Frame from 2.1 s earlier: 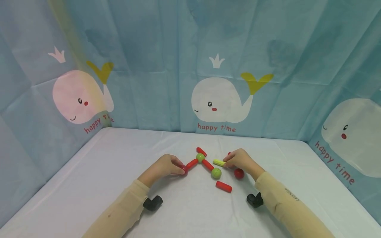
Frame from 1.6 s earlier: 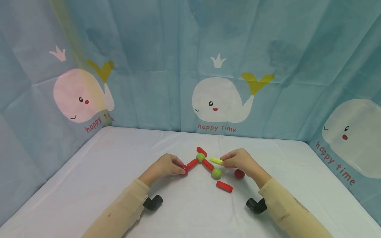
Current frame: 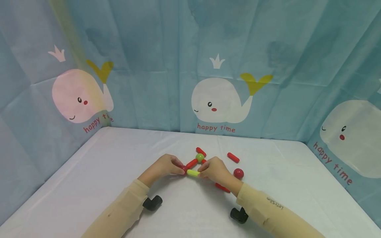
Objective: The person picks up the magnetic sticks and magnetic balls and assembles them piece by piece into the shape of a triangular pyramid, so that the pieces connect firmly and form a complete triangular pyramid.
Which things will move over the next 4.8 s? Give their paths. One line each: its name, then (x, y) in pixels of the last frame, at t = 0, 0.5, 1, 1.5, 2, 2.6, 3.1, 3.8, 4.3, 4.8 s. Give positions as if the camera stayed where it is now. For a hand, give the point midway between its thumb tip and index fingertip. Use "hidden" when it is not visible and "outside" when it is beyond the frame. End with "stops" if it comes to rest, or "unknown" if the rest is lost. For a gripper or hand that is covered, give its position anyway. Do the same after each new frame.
red magnetic stick: (223, 188) (223, 188) (223, 188) (223, 188) (223, 188) (223, 188) (224, 187) (224, 186) (222, 182) (217, 170)
right hand: (194, 175) (209, 167) (210, 174) (207, 175) (207, 175) (216, 178) (219, 185) (218, 187) (216, 182) (213, 171)

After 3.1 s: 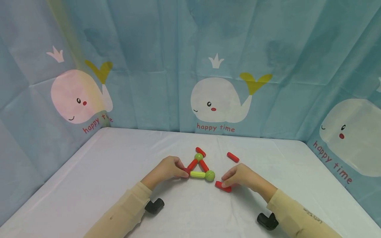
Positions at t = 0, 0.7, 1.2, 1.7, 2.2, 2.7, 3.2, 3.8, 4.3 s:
red magnetic stick: (223, 186) (223, 186) (221, 182) (216, 170) (210, 165) (208, 164) (206, 165) stops
right hand: (218, 185) (218, 187) (216, 182) (212, 171) (207, 164) (205, 165) (203, 165) (208, 159) (226, 149)

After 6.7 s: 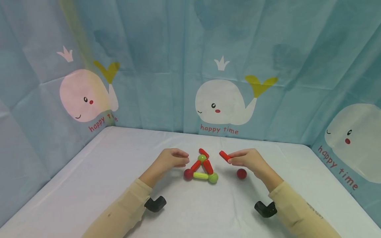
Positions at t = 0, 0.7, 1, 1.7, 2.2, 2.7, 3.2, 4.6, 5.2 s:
red magnetic stick: (226, 157) (207, 167) (204, 168) (200, 168) (192, 163) (193, 165) stops
left hand: (185, 159) (193, 165) (195, 167) (193, 164) (189, 160) (191, 161) (194, 162) (186, 173) (186, 173)
right hand: (225, 159) (209, 169) (205, 172) (199, 171) (211, 166) (209, 174) (209, 175) (203, 149) (200, 153)

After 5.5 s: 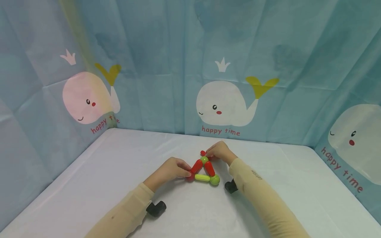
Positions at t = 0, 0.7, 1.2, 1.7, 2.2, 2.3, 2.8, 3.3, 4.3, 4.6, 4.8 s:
left hand: (188, 175) (187, 175) (187, 175) (187, 175) (187, 175) (187, 175) (191, 168) stops
right hand: (202, 155) (205, 152) (202, 154) (200, 156) (201, 158) (201, 158) (205, 160) (205, 163) (204, 164) (204, 164) (208, 164)

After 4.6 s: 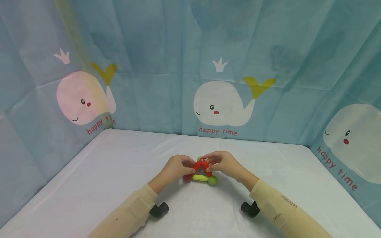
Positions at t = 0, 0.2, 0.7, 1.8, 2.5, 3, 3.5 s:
dark red magnetic ball: (239, 177) (239, 177) (239, 177) (237, 173) (216, 158) (209, 156) (205, 157)
left hand: (192, 170) (189, 170) (185, 174) stops
right hand: (202, 164) (206, 164) (232, 164) (233, 172) (212, 156) (205, 154) (200, 154)

